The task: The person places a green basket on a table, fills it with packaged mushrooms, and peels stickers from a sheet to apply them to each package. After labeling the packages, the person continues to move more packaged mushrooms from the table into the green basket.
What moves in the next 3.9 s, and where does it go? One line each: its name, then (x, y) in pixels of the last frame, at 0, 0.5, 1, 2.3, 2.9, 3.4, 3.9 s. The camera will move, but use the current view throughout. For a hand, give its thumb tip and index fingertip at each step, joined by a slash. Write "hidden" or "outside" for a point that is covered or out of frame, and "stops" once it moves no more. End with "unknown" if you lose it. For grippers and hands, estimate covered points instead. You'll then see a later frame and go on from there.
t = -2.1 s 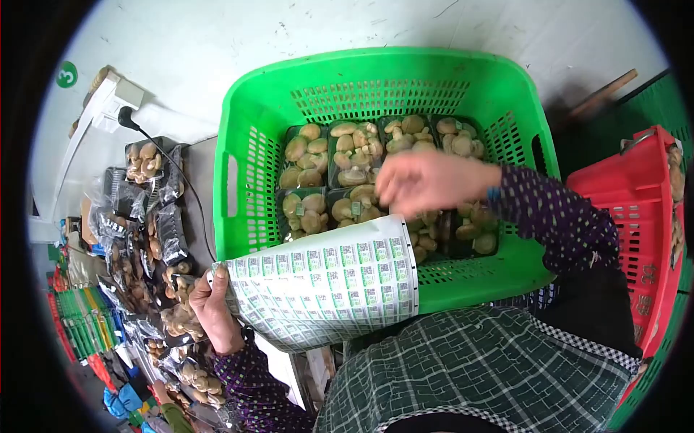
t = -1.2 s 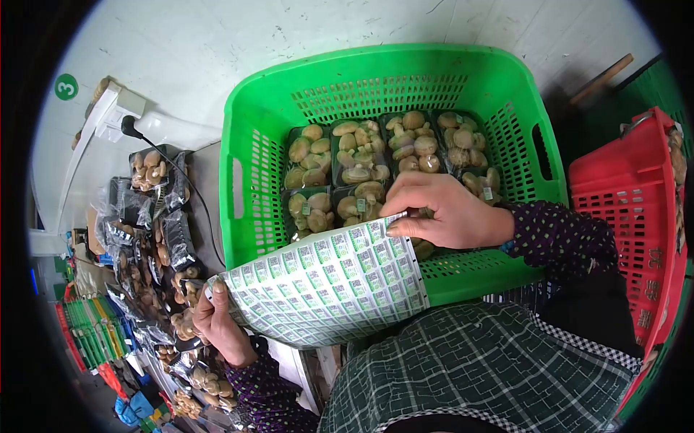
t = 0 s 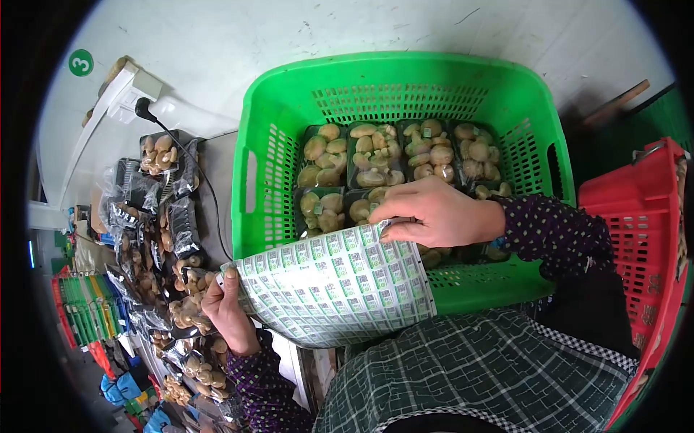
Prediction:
sticker sheet: (336, 285) (336, 286) (341, 290) (390, 360) (449, 361) stops
wrapped mushroom tray: hidden hidden hidden (160, 295) (169, 294) (242, 144) (321, 139)
wrapped mushroom tray: (193, 309) (193, 309) (193, 309) (193, 309) (191, 317) (212, 277) (164, 256)
small green and white sticker: (384, 226) (372, 125) (355, 136) hidden hidden hidden hidden
left hand: (227, 271)/(238, 271) (229, 280)/(239, 283) (224, 283)/(236, 285) outside (177, 320)/(174, 325) (199, 297)/(202, 298) (153, 297)/(150, 287)
right hand: (390, 244)/(378, 229) (367, 132)/(371, 126) (362, 249)/(355, 235) (183, 271)/(187, 263) (184, 286)/(185, 271) (248, 110)/(259, 110) (312, 121)/(317, 108)

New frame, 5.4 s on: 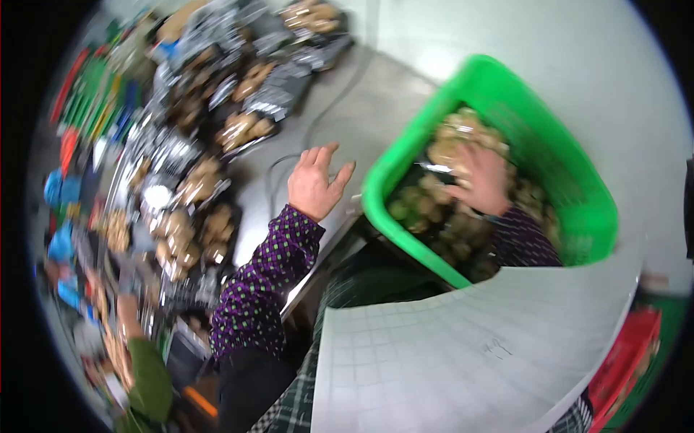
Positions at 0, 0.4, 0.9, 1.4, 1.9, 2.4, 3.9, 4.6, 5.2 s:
wrapped mushroom tray: (455, 157) (459, 157) (465, 161) (471, 164) stops
wrapped mushroom tray: (202, 182) (199, 186) (515, 190) (479, 231) (479, 225) hidden (550, 244) stops
wrapped mushroom tray: hidden hidden hidden hidden hidden (286, 232) (525, 189) (532, 179) (532, 179)
wrapped mushroom tray: hidden hidden hidden hidden hidden (187, 291) (473, 116) (535, 213) (543, 211)
left hand: (340, 167)/(322, 145) (215, 199)/(193, 175) (425, 187)/(455, 163) (418, 228)/(454, 181) (425, 203)/(444, 156) (276, 256)/(255, 254) (433, 102)/(422, 90) (521, 242)/(519, 227) (512, 213)/(529, 205)
right hand: (454, 192)/(464, 145) (454, 187)/(465, 140) (517, 170)/(486, 155) (461, 226)/(462, 210) (447, 212)/(464, 178) (322, 186)/(311, 149) (535, 215)/(538, 212) (564, 202)/(557, 205) (542, 246)/(552, 236)

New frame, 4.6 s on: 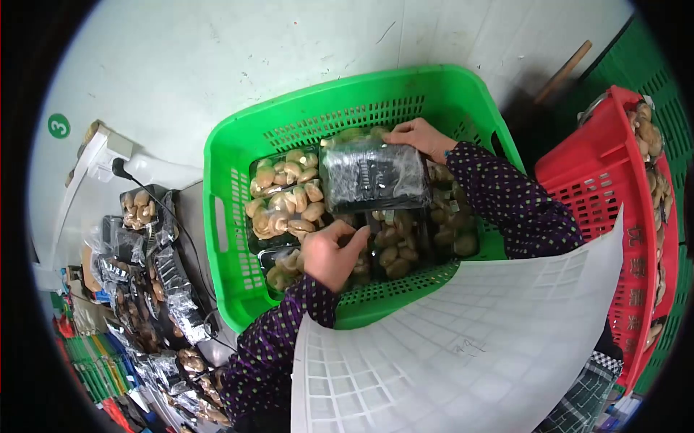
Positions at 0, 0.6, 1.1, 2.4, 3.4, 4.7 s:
wrapped mushroom tray: (374, 176) (362, 179) (358, 194) stops
wrapped mushroom tray: hidden hidden hidden (176, 238) (397, 256) (397, 256)
left hand: (364, 232)/(351, 221) (343, 211)/(342, 193) (355, 233)/(347, 185) (184, 294)/(151, 283) (376, 250)/(351, 192) (234, 344)/(216, 343)
right hand: (383, 139)/(384, 146) (394, 207)/(388, 192) (376, 219)/(366, 174) (375, 169)/(363, 174) (408, 246)/(425, 224) (439, 203)/(441, 181)

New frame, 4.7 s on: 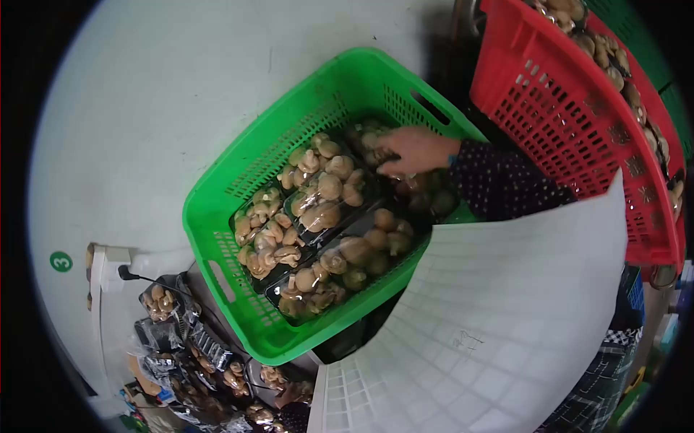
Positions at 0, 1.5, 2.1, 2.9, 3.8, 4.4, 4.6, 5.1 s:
wrapped mushroom tray: (276, 381) (372, 119) (366, 128) (371, 126) (358, 100) (366, 108) (368, 107) (376, 113)
left hand: (288, 383)/(273, 389) (387, 130)/(342, 129) (358, 152)/(336, 141) (361, 117)/(346, 129) (338, 74)/(332, 67) (365, 123)/(343, 84) (373, 126)/(353, 87) (385, 132)/(363, 97)
right hand: (383, 177)/(379, 156) (388, 113)/(399, 98) (386, 141)/(394, 125) (388, 131)/(398, 116) (367, 114)/(365, 101) (370, 127)/(385, 115) (375, 115)/(386, 100) (375, 108)/(386, 95)

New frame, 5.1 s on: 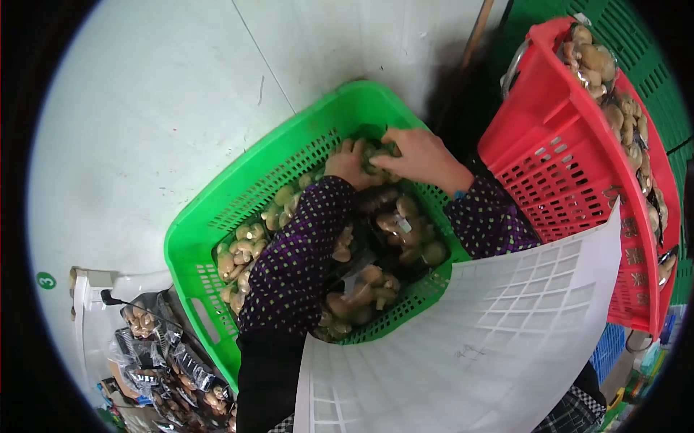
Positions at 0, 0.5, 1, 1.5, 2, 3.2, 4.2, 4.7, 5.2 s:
wrapped mushroom tray: (376, 160) (351, 180) (330, 191) (330, 191) (350, 182) (357, 172) stops
wrapped mushroom tray: hidden hidden (241, 428) (240, 419) (178, 398) (391, 220) (400, 217) (378, 230) (372, 206)
left hand: (382, 179)/(363, 136) (297, 201)/(278, 164) (279, 398)/(254, 404) (230, 403)/(239, 428) (180, 413)/(162, 404) (392, 252)/(385, 201) (393, 249)/(392, 212) (301, 343)/(264, 314) (250, 411)/(252, 431)
right hand: (377, 163)/(390, 144) (376, 188)/(386, 166) (362, 215)/(363, 201) (350, 214)/(355, 198) (360, 194)/(369, 173) (424, 183)/(433, 171) (417, 191)/(425, 180) (415, 237)/(401, 209) (405, 215)/(406, 192)

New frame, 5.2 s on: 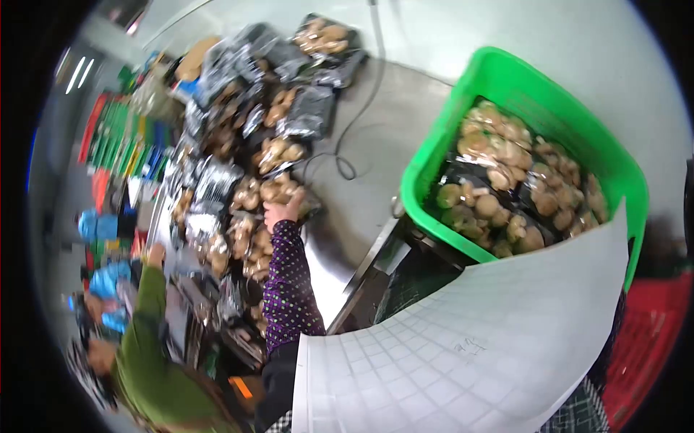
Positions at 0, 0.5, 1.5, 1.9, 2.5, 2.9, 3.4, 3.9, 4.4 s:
sticker sheet: (461, 346) (461, 346) (461, 346) (461, 346) (461, 346) (461, 346) (480, 368) (517, 202) (492, 204)
wrapped mushroom tray: (583, 224) (586, 240) (587, 235) (587, 235) (587, 235) (587, 235) (587, 235) hidden hidden
wrapped mushroom tray: (287, 197) (289, 165) (585, 290) (581, 284) (578, 279) stops
left hand: (301, 195)/(265, 207) (291, 173)/(272, 164) (556, 288)/(592, 277) (554, 282)/(589, 274) (556, 283)/(590, 269) (568, 253)/(583, 219) (542, 315)/(565, 286) (545, 149)/(549, 135) (564, 142)/(561, 129)
right hand: (591, 251)/(600, 244) (602, 252)/(609, 254) (618, 246)/(623, 249) (592, 231)/(597, 231) (590, 195)/(595, 198) (588, 211)/(596, 203) (616, 197)/(610, 198) (633, 218)/(636, 188) (615, 235)/(612, 220)

